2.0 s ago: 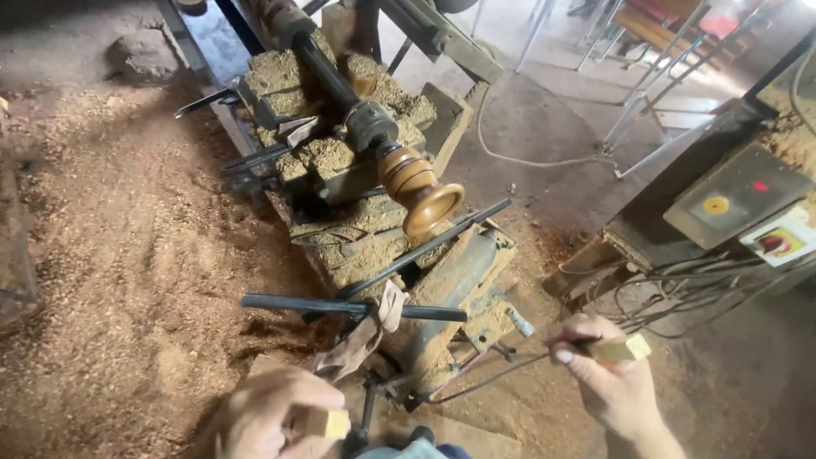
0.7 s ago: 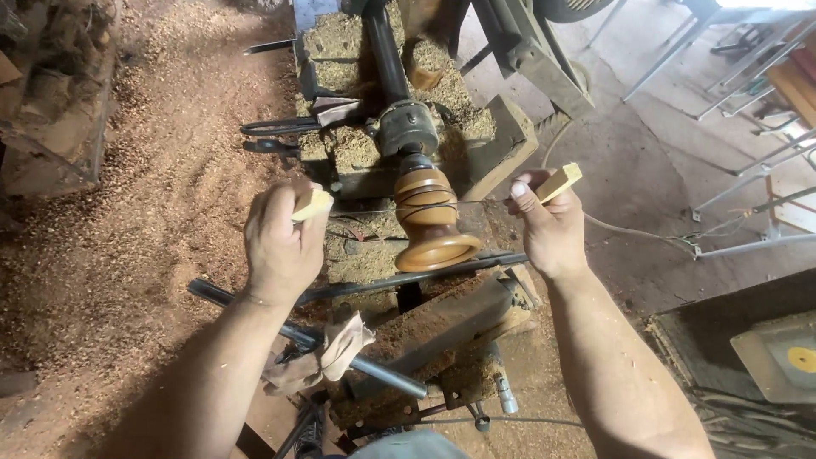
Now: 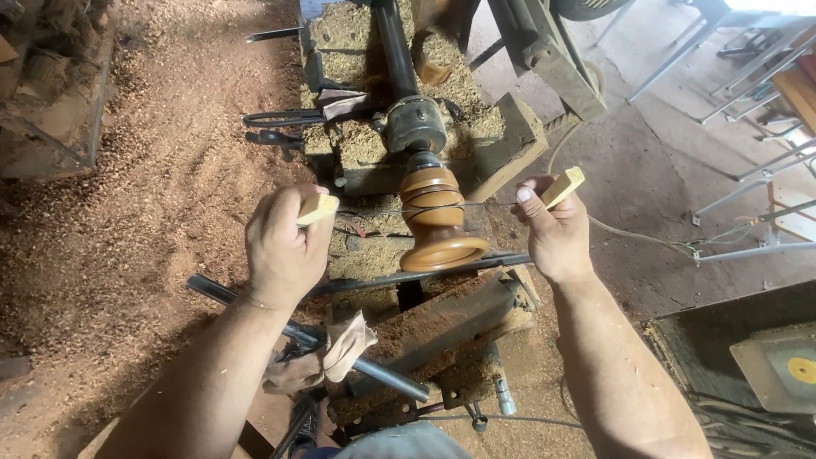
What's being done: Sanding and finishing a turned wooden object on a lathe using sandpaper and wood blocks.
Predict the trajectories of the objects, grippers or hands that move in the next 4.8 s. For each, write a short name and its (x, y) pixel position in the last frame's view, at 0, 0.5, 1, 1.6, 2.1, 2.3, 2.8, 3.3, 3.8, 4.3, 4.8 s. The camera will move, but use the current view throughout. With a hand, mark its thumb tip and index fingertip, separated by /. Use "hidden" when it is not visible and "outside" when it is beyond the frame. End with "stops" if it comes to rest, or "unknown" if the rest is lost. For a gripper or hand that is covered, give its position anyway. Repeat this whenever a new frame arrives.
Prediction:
wire with two wooden handles: (437, 208) (429, 208) (419, 212) (418, 212) (431, 213) (421, 213) (407, 197) (397, 197) (391, 199) (405, 197) (402, 197)
left hand: (324, 199)/(317, 202) (298, 197)/(301, 196) (279, 201)/(288, 192) (267, 197)/(282, 189) (321, 205)/(327, 207) (292, 196)/(299, 193) (267, 184)/(273, 186) (269, 180)/(272, 183) (259, 183)/(260, 179) (301, 186)/(287, 184) (287, 188)/(277, 182)
right hand: (520, 189)/(521, 189) (505, 190)/(504, 193) (489, 192)/(489, 197) (490, 196)/(490, 200) (507, 202)/(507, 206) (499, 200)/(496, 206) (489, 171)/(489, 183) (478, 166)/(479, 179) (468, 169)/(471, 181) (490, 170)/(492, 188) (486, 172)/(485, 184)

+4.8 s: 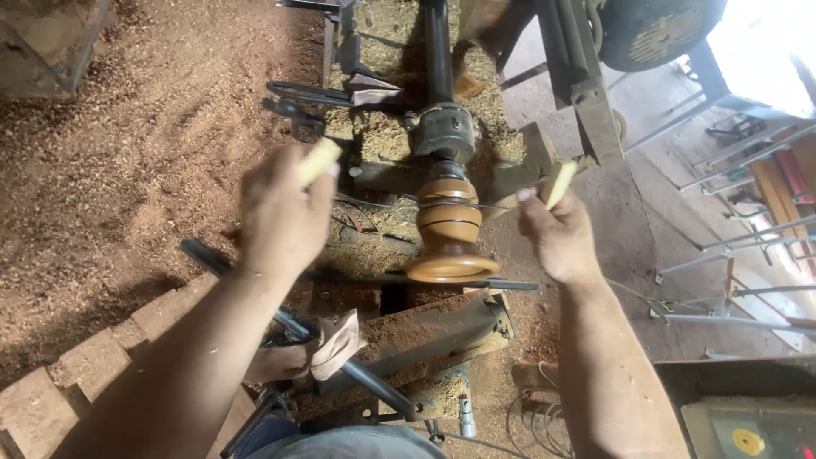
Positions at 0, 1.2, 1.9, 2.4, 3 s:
wire with two wooden handles: (440, 203) (461, 201) (443, 201) (433, 202) (453, 198)
left hand: (327, 168)/(317, 159) (351, 189)/(343, 185) (329, 183)/(325, 185) (312, 180)/(315, 175) (344, 182)/(349, 178)
right hand: (524, 196)/(520, 208) (554, 199)/(551, 213) (527, 199)/(523, 212) (517, 199)/(513, 210) (543, 204)/(537, 217)

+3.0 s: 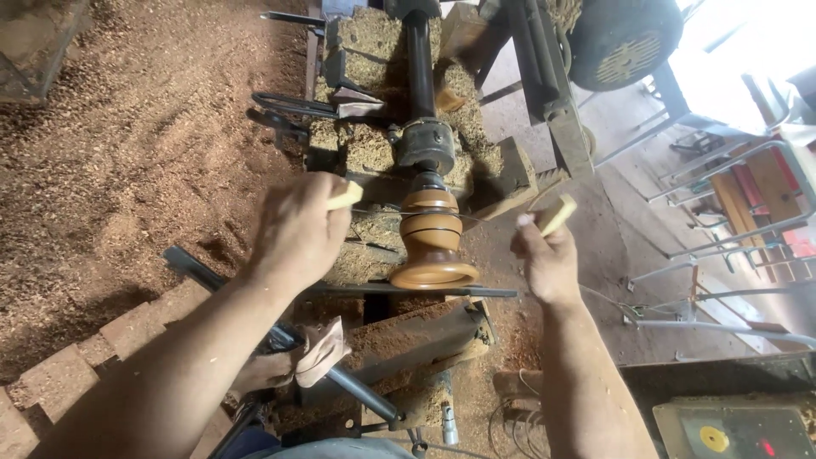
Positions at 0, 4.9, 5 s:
folded sandpaper strip: (303, 361) (261, 343) (259, 343)
left hand: (336, 198)/(341, 193) (50, 216)/(88, 207) (99, 201)/(133, 200)
right hand: (524, 219)/(519, 230) (213, 335)/(257, 336) (229, 338)/(251, 332)

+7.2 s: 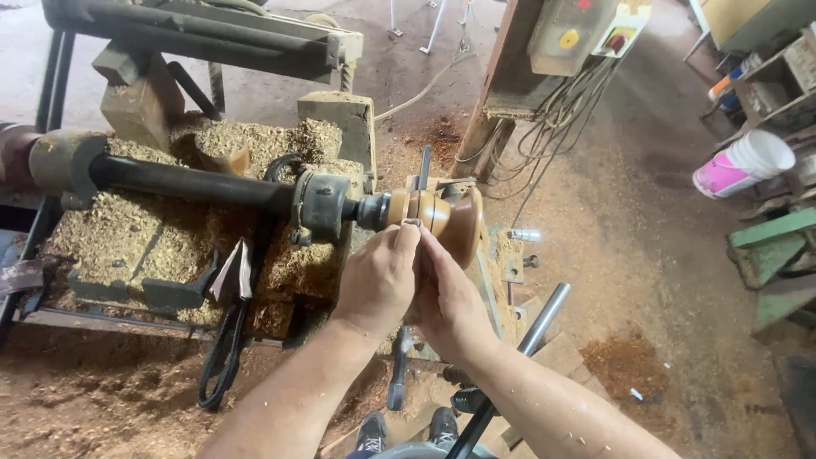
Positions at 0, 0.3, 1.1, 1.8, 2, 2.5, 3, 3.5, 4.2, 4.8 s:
folded sandpaper strip: (411, 224) (422, 228) (442, 226) (420, 227) (427, 228) (435, 222) (433, 248) (402, 232) (424, 231) (417, 308)
left hand: (408, 243)/(415, 241) (425, 246)/(425, 245) (442, 243)/(440, 246) (422, 248)/(424, 247) (437, 237)/(433, 245) (451, 235)/(442, 241) (418, 249)/(416, 247) (405, 249)/(402, 250) (420, 237)/(410, 237) (399, 354)/(404, 334)
right hand: (421, 274)/(418, 211) (444, 296)/(433, 224) (435, 299)/(448, 220) (412, 301)/(422, 226) (421, 299)/(427, 235) (431, 292)/(431, 241) (416, 304)/(419, 226) (405, 324)/(401, 246) (419, 312)/(420, 234) (423, 319)/(413, 302)

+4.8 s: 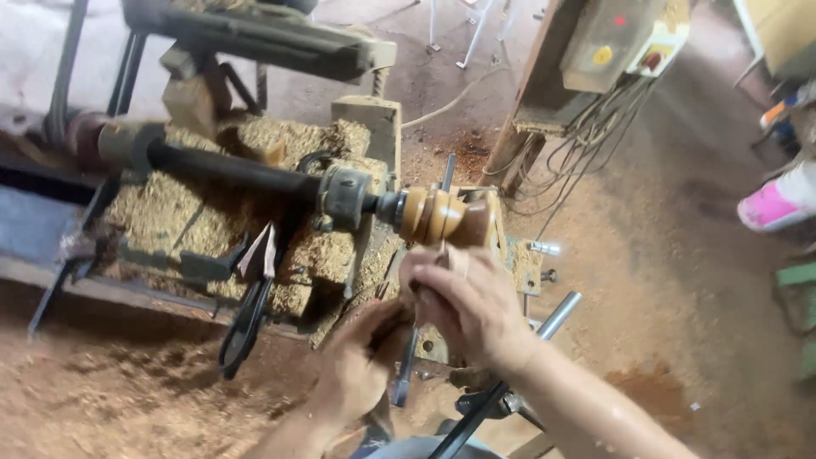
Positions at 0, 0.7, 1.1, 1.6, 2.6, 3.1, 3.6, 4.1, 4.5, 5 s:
folded sandpaper strip: (421, 287) (410, 219) (409, 212) (411, 213) (407, 371) (418, 310) (399, 341) (416, 218) stops
left hand: (402, 333)/(408, 315) (397, 263)/(406, 234) (393, 270)/(406, 226) (388, 259)/(394, 248) (401, 397)/(434, 352) (399, 331)/(397, 290) (395, 351)/(406, 316) (407, 269)/(409, 236) (400, 262)/(408, 227) (398, 254)/(409, 218)
right hand: (423, 293)/(415, 274) (409, 205)/(404, 183) (410, 199)/(411, 187) (412, 199)/(412, 191) (415, 425)/(430, 306) (465, 267)/(453, 270) (458, 378)/(416, 344) (411, 203)/(422, 188) stops

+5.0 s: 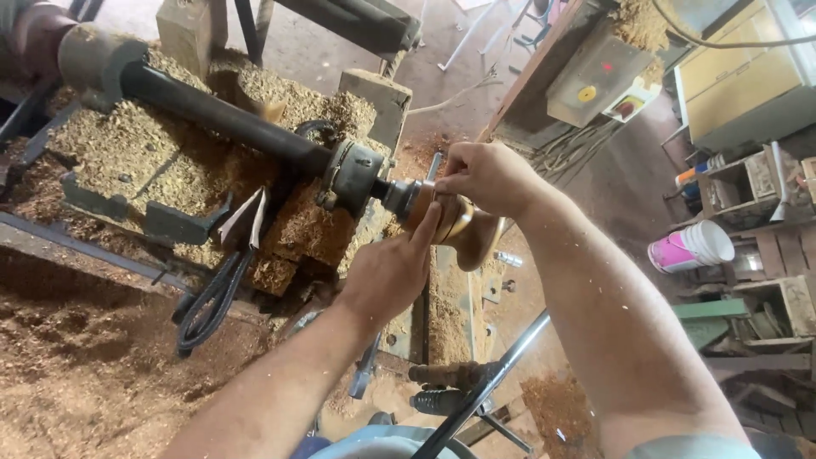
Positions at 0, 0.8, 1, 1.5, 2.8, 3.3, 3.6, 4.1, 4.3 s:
folded sandpaper strip: (446, 212) (430, 210) (431, 209) (445, 205) (464, 252) (466, 261) (459, 265) (458, 257) (451, 255)
left hand: (423, 247)/(435, 212) (408, 244)/(417, 207) (411, 247)/(419, 207) (424, 255)/(441, 217) (459, 271)/(478, 242) (448, 271)/(472, 244) (443, 272)/(470, 256) (454, 286)/(469, 259) (448, 286)/(465, 261)
right hand: (440, 191)/(449, 185) (427, 189)/(440, 181) (430, 189)/(440, 183) (449, 199)/(457, 197) (476, 258)/(481, 242) (468, 281)/(476, 254) (464, 282)/(469, 260) (460, 287)/(459, 260) (454, 287)/(452, 263)

